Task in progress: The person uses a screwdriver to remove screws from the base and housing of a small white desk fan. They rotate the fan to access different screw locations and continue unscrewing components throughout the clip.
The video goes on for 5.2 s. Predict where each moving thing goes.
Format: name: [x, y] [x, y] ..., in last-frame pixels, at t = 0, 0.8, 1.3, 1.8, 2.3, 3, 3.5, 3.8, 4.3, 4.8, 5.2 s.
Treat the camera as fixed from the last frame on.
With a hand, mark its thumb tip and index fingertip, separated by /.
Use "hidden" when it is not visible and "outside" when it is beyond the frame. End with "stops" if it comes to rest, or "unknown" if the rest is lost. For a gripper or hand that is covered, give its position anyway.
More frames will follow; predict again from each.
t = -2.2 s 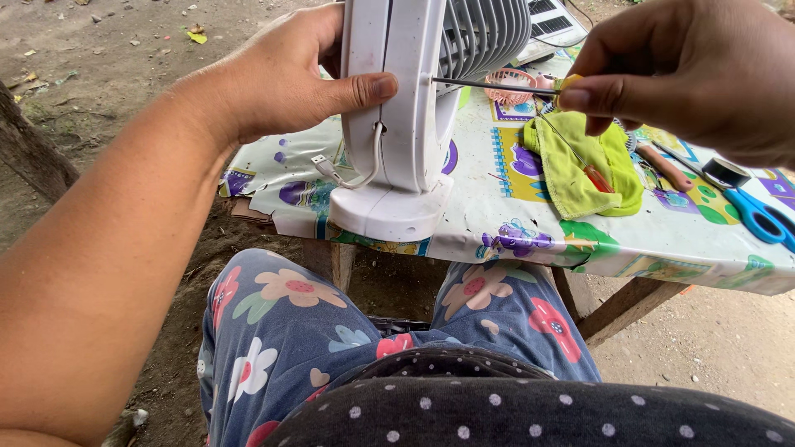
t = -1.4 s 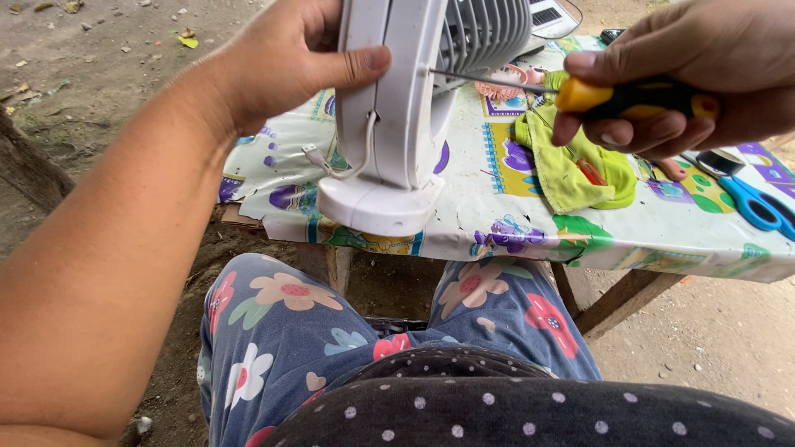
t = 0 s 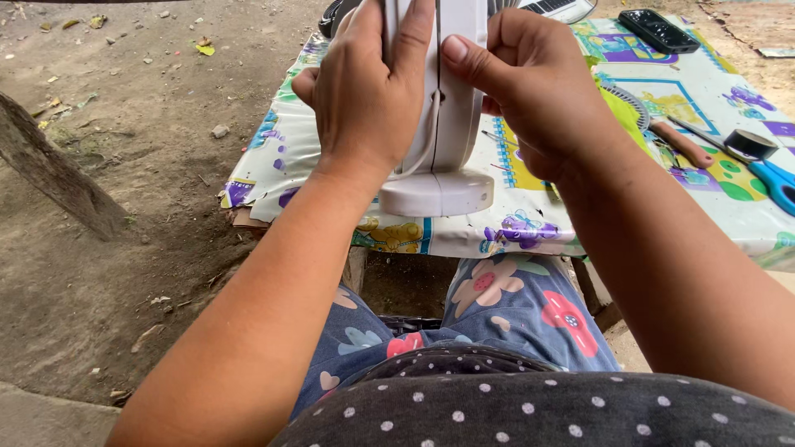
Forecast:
small white desk fan: [440, 81] [434, 96] [429, 90] [428, 89] [436, 75] [389, 74] [383, 70] [372, 61] [380, 73] [384, 76] [390, 80]
yellow and black screwdriver: hidden hidden hidden hidden hidden [553, 161] [536, 180] [602, 118] [527, 159] [527, 164] [493, 172]
left hand: [423, 11]/[407, 20] [407, 33]/[393, 35] [422, 52]/[387, 35] [413, 44]/[394, 24] [384, 114]/[348, 69] [385, 135]/[365, 100] [367, 158]/[360, 114] [357, 144]/[354, 109] [358, 142]/[361, 114] [356, 145]/[364, 116] [368, 157]/[370, 124]
right hand: [451, 44]/[463, 56] [449, 111]/[464, 74] [436, 131]/[453, 71] [439, 127]/[457, 64] [451, 74]/[461, 24] [532, 67]/[540, 67] [549, 194]/[560, 180] [606, 127]/[615, 120] [563, 154]/[559, 154] [566, 156]/[558, 157] [529, 161]/[519, 174]

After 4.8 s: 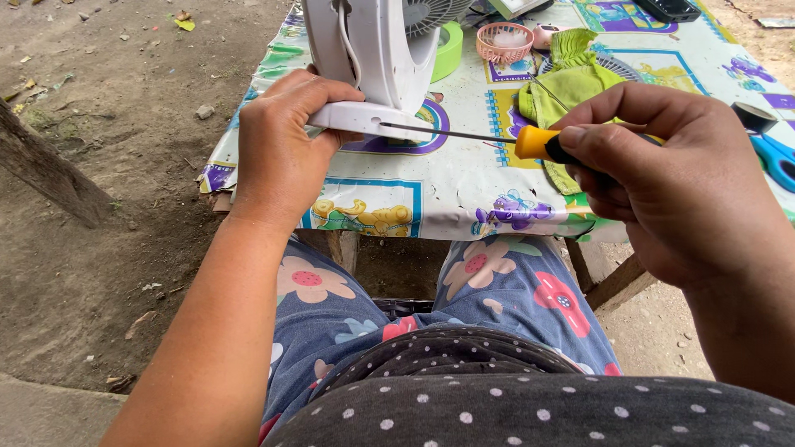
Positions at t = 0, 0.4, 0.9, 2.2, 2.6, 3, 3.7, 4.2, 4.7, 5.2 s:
small white desk fan: [376, 50] [383, 53] [376, 56] [375, 59] [357, 58] [349, 51] [352, 52] [345, 54] [340, 53] [339, 49]
yellow and black screwdriver: [534, 143] [497, 152] [482, 154] [486, 144] [480, 132] [485, 113] [481, 134] [467, 112] [467, 113] [473, 104]
left hand: [348, 127]/[356, 94] [362, 139]/[363, 103] [362, 145]/[359, 107] [362, 135]/[350, 101] [349, 131]/[341, 100] [352, 137]/[343, 102] [351, 139]/[343, 106] [344, 138]/[336, 103] stops
right hand: [577, 133]/[568, 134] [536, 139]/[524, 153] [508, 148]/[489, 166] [478, 160]/[489, 129] [522, 105]/[504, 140] [514, 138]/[520, 108] [507, 112]/[498, 143] [471, 87]/[483, 67] [476, 125]/[497, 108] [492, 72]/[496, 117]

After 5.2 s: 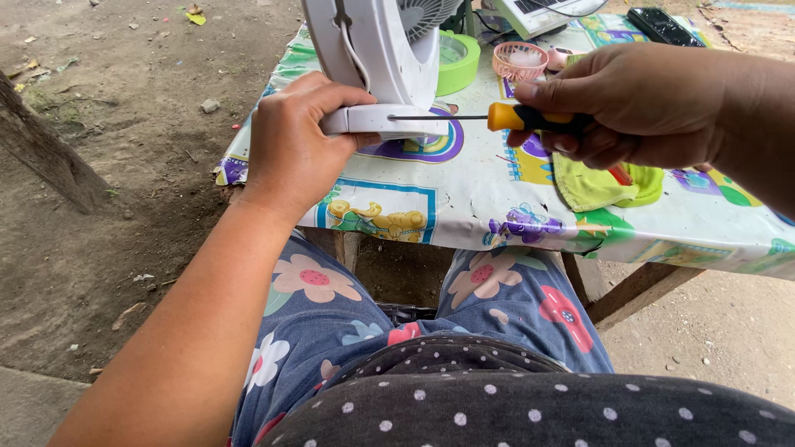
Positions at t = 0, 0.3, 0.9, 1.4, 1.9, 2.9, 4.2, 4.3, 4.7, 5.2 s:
small white desk fan: [378, 52] [381, 49] [391, 53] [368, 57] [325, 74] [332, 70] [368, 91] [365, 94] [392, 88] [390, 100]
yellow and black screwdriver: [504, 117] [502, 119] [515, 132] [529, 75] [525, 127] [481, 134] [480, 200] [475, 203] [468, 218] [468, 227]
left hand: [371, 136]/[370, 100] [379, 141]/[376, 105] [373, 136]/[381, 103] [353, 143]/[352, 114] [312, 157]/[294, 140] [321, 179]/[307, 160] [341, 199]/[333, 177] [341, 199]/[335, 177] [345, 199]/[342, 183] [314, 227]/[334, 190]
right hand: [524, 88]/[520, 131] [502, 128]/[524, 127] [525, 111]/[526, 149] [532, 88]/[555, 86] [529, 130]/[539, 125] [483, 133]/[494, 125] [504, 181]/[476, 218] [497, 193]/[474, 233] [467, 230]/[477, 231] [467, 237]/[479, 243]

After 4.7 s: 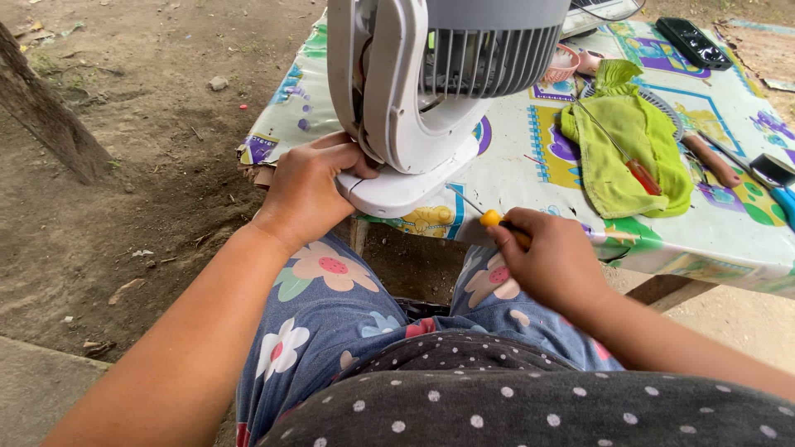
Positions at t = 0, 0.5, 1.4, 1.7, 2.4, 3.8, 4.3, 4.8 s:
small white desk fan: [429, 81] [426, 93] [425, 79] [425, 99] [448, 113] [451, 104] [436, 108] [437, 107]
yellow and black screwdriver: [492, 220] [491, 228] [503, 223] [501, 251] [509, 261] [507, 256] [512, 244] [501, 247]
left hand: [370, 192]/[368, 175] [337, 219]/[362, 182] [396, 203]/[354, 177] [413, 202]/[357, 186] [426, 218]/[370, 189] [417, 214]/[370, 184] stops
right hand: [491, 231]/[500, 233] [490, 239]/[500, 245] [520, 220]/[505, 247] [520, 249]/[502, 278] [506, 264]/[517, 270] [513, 255]/[506, 264] [545, 238]/[508, 256] [516, 263]/[515, 256]

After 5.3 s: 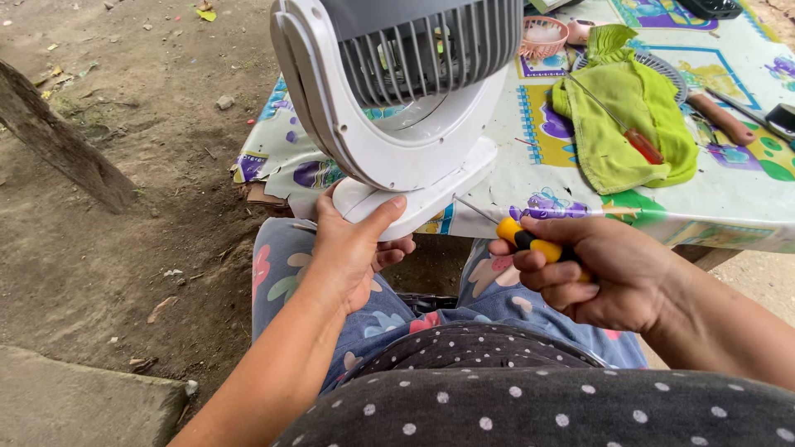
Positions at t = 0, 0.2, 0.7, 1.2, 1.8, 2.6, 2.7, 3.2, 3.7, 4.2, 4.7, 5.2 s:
small white desk fan: [397, 93] [401, 93] [408, 95] [404, 91] [430, 83] [559, 47] [560, 44] [531, 30] [389, 55] [393, 61] [418, 55] [413, 54]
yellow and black screwdriver: [511, 231] [506, 228] [512, 234] [507, 228] [506, 229] [535, 229] [534, 228] [536, 214] [579, 200] [582, 181] [520, 143] [615, 140]
left hand: [399, 203]/[357, 187] [402, 204]/[357, 184] [405, 205]/[361, 184] [402, 200]/[357, 185] [415, 200]/[363, 177] [496, 168]/[400, 107] [497, 164]/[402, 105] [478, 145]/[393, 104] [344, 132]/[360, 146] [320, 140]/[323, 160] [393, 155]/[427, 119] [453, 169]/[465, 136]
right hand: [530, 228]/[502, 246] [521, 244]/[517, 249] [529, 227]/[505, 253] [517, 221]/[518, 224] [503, 230]/[512, 248] [543, 217]/[523, 241] [543, 217]/[524, 240] [516, 225]/[542, 215] [566, 203]/[571, 210] [543, 198]/[549, 184] [482, 168]/[500, 141] [632, 177]/[663, 118]

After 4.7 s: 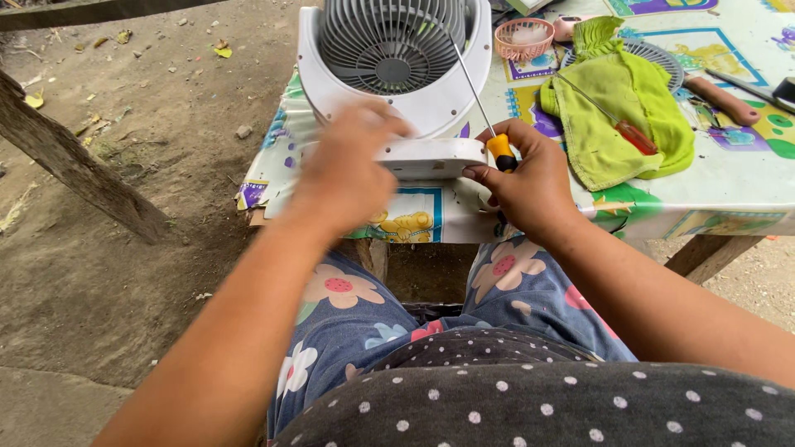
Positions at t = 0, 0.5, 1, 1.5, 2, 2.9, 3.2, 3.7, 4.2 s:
small white desk fan: [393, 75] [385, 75] [389, 75] [384, 75] [382, 71] [382, 72] [383, 73] [381, 73] [373, 73]
yellow and black screwdriver: [499, 147] [590, 135] [623, 132] [571, 131] [527, 128] [512, 104] [495, 121] [497, 127] [545, 137]
left hand: [377, 170]/[405, 134] [436, 178]/[441, 146] [438, 170]/[452, 135] [441, 161]/[459, 141] [442, 156]/[460, 139] [473, 168]/[457, 137] [474, 168]/[458, 135] [470, 167]/[456, 134] [470, 165]/[466, 156]
right hand: [465, 174]/[481, 147] [610, 171]/[636, 109] [653, 132]/[672, 112] [575, 119]/[598, 105] [517, 129]/[544, 90] [476, 113]/[503, 88] [476, 81]/[509, 97] [510, 24]/[521, 97] [564, 115]/[593, 135]

